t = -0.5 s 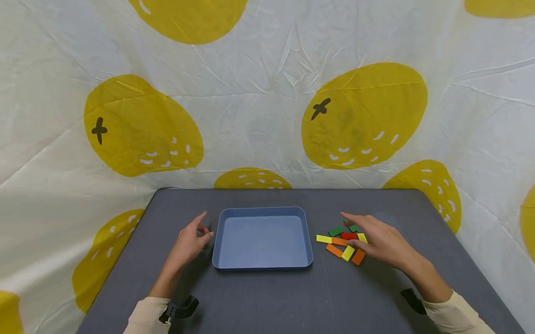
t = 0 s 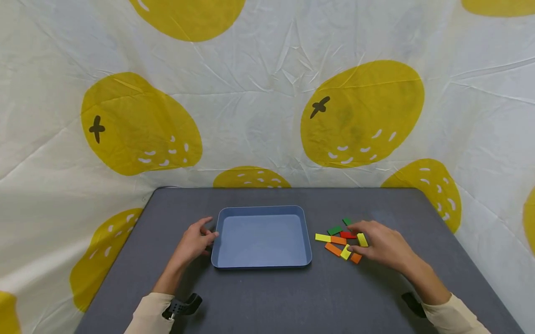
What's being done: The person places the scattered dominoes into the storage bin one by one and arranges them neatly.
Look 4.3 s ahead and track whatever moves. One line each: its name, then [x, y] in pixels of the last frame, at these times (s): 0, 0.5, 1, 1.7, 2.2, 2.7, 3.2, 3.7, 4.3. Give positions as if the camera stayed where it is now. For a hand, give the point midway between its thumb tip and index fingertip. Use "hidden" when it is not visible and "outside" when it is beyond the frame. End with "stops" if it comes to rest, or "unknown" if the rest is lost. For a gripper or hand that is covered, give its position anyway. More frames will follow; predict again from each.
yellow domino: [346, 252] [346, 252] [347, 251] [348, 250] [349, 249] [346, 242] [328, 232] [299, 224] [276, 222]
right hand: [354, 241] [355, 255] [354, 256] [354, 255] [355, 254] [352, 246] [334, 237] [305, 229] [281, 226]

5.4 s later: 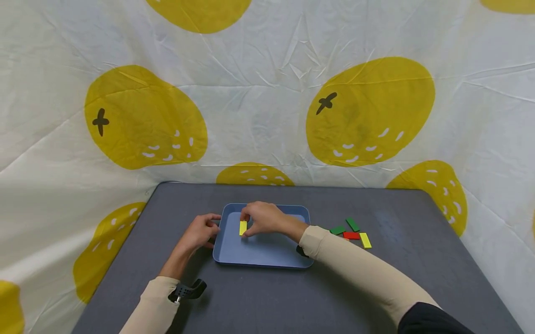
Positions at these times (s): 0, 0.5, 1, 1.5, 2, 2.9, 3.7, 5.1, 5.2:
yellow domino: [243, 227] [233, 231] stops
yellow domino: [325, 238] [325, 238] [325, 238] [325, 238] [325, 238] [325, 238] [324, 235] [317, 220] [313, 219]
right hand: [247, 231] [237, 234] [240, 227] [274, 229] [305, 230] [329, 238] [329, 237] [321, 224] [318, 223]

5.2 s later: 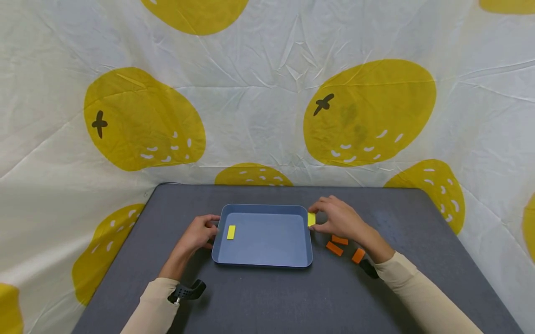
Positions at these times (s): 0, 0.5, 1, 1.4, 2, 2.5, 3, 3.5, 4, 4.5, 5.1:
yellow domino: [311, 219] [291, 218] [275, 220] [264, 222] [250, 225] [244, 228] [241, 231] [239, 232] stops
right hand: [316, 223] [295, 221] [279, 223] [268, 225] [253, 228] [247, 231] [244, 233] [242, 236] [240, 236] [242, 232] [259, 231]

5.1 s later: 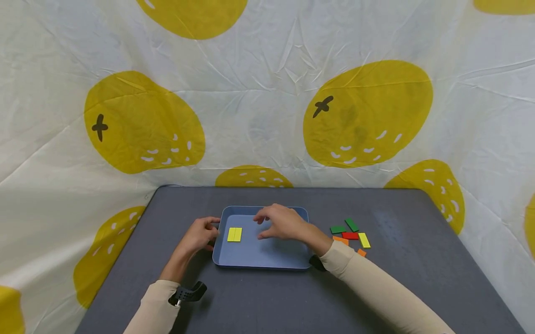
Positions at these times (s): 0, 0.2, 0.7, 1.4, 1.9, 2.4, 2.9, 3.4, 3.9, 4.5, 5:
right hand: [260, 231] [268, 229] [287, 230] [316, 229] [337, 230] [356, 236] [366, 241] stops

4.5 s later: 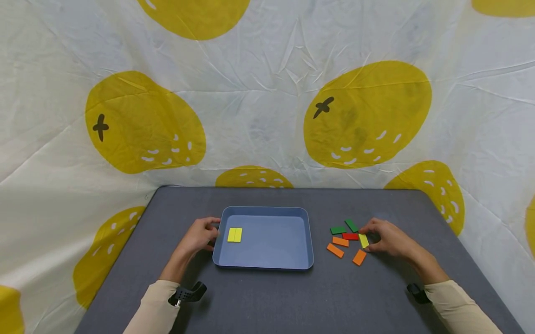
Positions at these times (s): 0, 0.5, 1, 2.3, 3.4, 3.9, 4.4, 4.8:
yellow domino: [364, 240] [365, 238] [354, 233] [329, 225] [306, 221] [290, 220] [270, 223] [259, 225]
right hand: [367, 244] [369, 241] [359, 236] [333, 227] [310, 224] [294, 224] [274, 227] [263, 228]

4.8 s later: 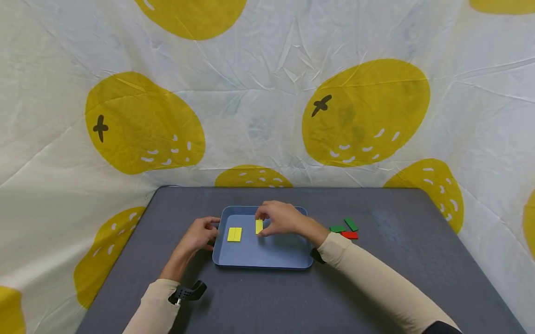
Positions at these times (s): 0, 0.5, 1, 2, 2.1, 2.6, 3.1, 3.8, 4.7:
yellow domino: [259, 226] [252, 230] [248, 233] stops
right hand: [262, 230] [255, 234] [251, 235] [248, 235] [249, 234] [262, 229] [284, 225] [314, 227] [336, 241]

